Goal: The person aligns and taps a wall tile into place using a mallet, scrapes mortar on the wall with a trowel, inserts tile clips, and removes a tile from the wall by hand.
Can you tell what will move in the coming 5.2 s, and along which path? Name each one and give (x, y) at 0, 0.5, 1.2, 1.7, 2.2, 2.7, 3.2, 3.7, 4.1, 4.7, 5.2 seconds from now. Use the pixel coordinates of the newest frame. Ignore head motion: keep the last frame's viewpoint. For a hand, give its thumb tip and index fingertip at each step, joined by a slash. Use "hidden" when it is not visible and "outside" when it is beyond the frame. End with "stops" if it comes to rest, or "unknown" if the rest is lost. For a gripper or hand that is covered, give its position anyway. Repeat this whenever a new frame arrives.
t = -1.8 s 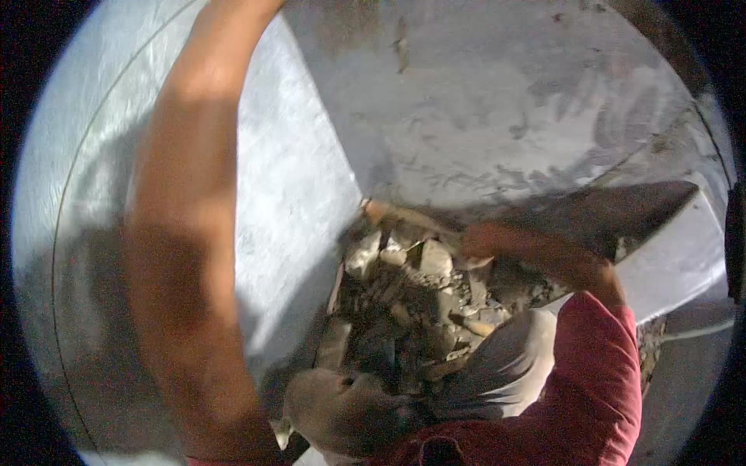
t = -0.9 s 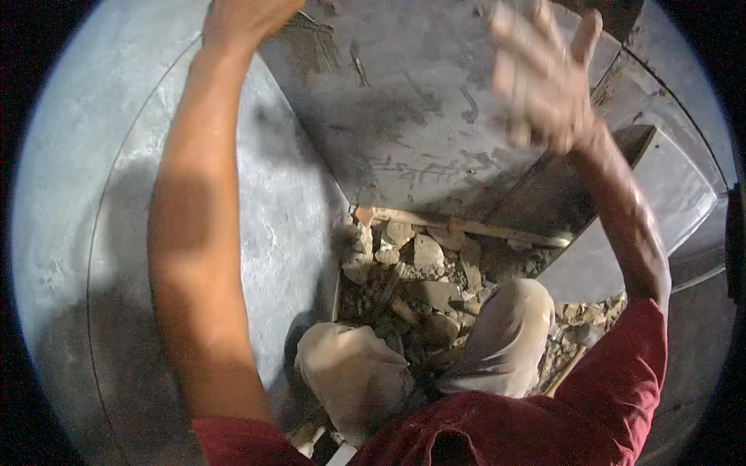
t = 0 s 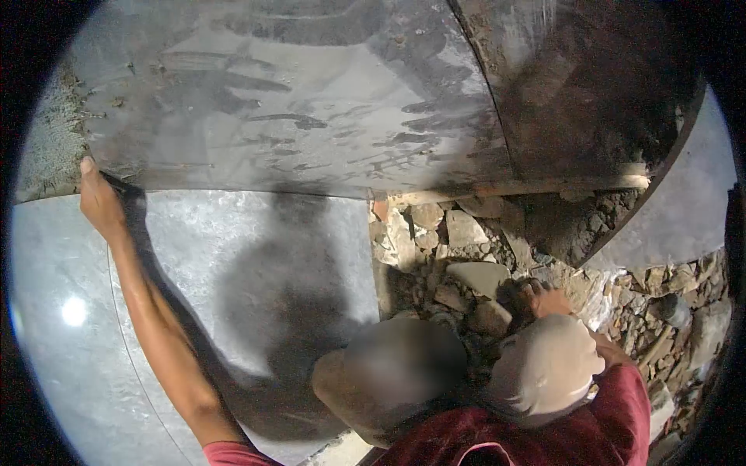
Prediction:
wooden-handled trowel: (487, 278) (403, 229) (396, 232) (380, 224) (480, 266) (523, 268) (527, 271) (530, 270) (543, 271) (549, 277) (554, 282)
left hand: (83, 162)/(111, 147) (86, 158)/(107, 150) (92, 171)/(98, 171) (101, 161)/(88, 167) (97, 207)/(103, 200) (357, 178)/(377, 168) (453, 172)/(477, 162) (449, 151)/(497, 148) (469, 187)/(496, 171) (491, 319)/(485, 301) (459, 309)/(456, 302)
right hand: (530, 297)/(529, 283) (455, 249)/(445, 217) (415, 257)/(421, 245) (408, 241)/(406, 228) (516, 324)/(515, 296) (546, 330)/(555, 306) (546, 333)/(557, 310) (551, 329)/(562, 306) (550, 329)/(561, 307) (539, 258)/(541, 238) (499, 212)/(498, 198)

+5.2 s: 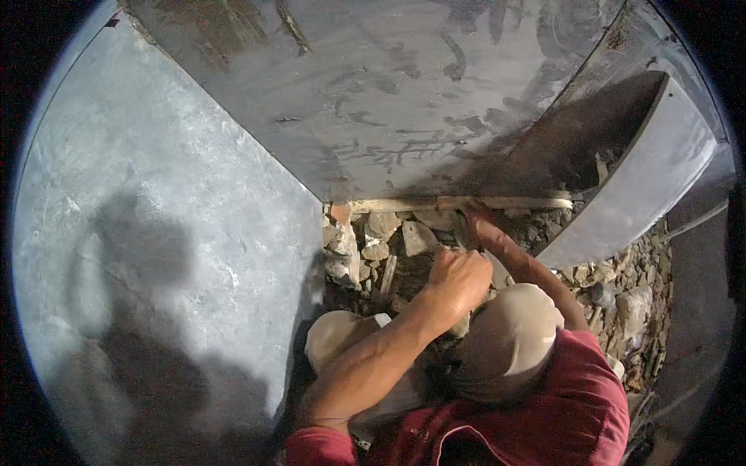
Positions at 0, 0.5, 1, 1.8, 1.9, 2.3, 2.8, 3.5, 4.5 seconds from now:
narrow gray cut tile: (639, 181) (639, 181) (639, 181) (651, 168) (658, 162) (675, 168) (711, 211) (709, 251) (706, 262)
left hand: (480, 280)/(471, 277) (460, 211)/(442, 200) (510, 219)/(502, 203) (557, 221)/(540, 200) (564, 211)/(543, 193) (653, 146)/(638, 146) (715, 206)/(698, 201) (713, 274)/(703, 253) (705, 303)/(697, 277)
right hand: (460, 220)/(458, 210) (493, 250)/(499, 239) (621, 221)/(629, 204) unknown

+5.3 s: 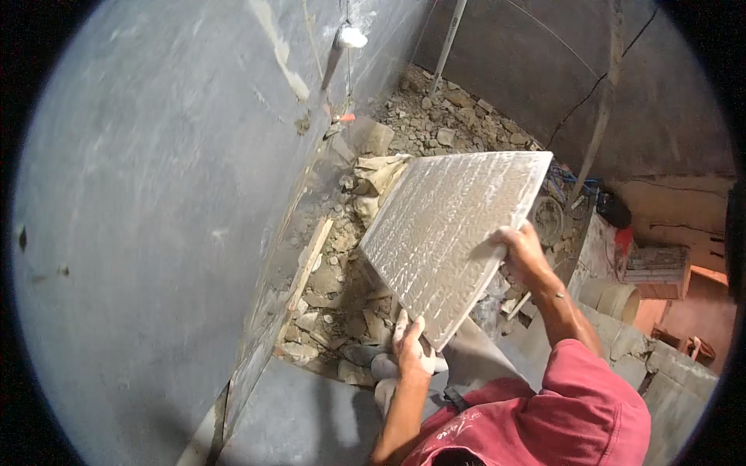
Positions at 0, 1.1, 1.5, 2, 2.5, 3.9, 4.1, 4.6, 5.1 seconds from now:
narrow gray cut tile: (449, 233) (463, 90) (435, 79) (416, 71) (412, 67) (397, 106) stops
small red tile wedge clip: (345, 118) (345, 118) (345, 118) (345, 118) (345, 118) (332, 129) (334, 127) (332, 129) (344, 136)
left hand: (422, 321)/(409, 305) (433, 146)/(440, 144) (411, 124)/(416, 123) (388, 108)/(390, 113) (385, 102)/(387, 112) (330, 295)/(336, 287) (325, 300)/(332, 292) (342, 312)/(349, 306) (340, 317)/(347, 311)
right hand: (500, 231)/(493, 230) (472, 63)/(472, 69) (436, 39)/(442, 52) (412, 29)/(417, 37) (409, 33)/(416, 36) (336, 140)/(337, 137) (344, 130)/(341, 124) (334, 134)/(332, 126) (351, 151)/(350, 149)

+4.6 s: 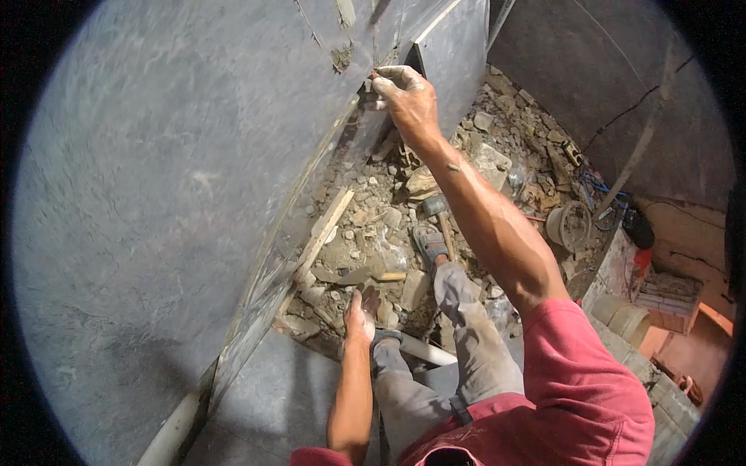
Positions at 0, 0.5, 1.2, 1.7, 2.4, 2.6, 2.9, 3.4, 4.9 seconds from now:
small red tile wedge clip: (375, 75) (388, 86) hidden hidden hidden hidden hidden hidden hidden
large gray rectangular tile: (317, 186) (317, 186) (317, 186) (317, 186) (317, 186) (317, 186) (317, 186) (288, 230) (343, 267)
left hand: (354, 291)/(363, 285) (351, 296)/(359, 291) (361, 370)/(363, 370) (402, 441)/(401, 432) (408, 394)/(402, 388) (357, 333)/(356, 328) (266, 318)/(259, 316) (266, 321)/(255, 327) (308, 351)/(287, 385)
right hand: (378, 80)/(376, 73) (394, 104)/(392, 102) (550, 223)/(554, 225) (466, 397)/(464, 393) (463, 358)/(464, 351) (406, 268)/(391, 259) (348, 223)/(327, 223) (312, 195)/(297, 196) (380, 244)/(379, 238)

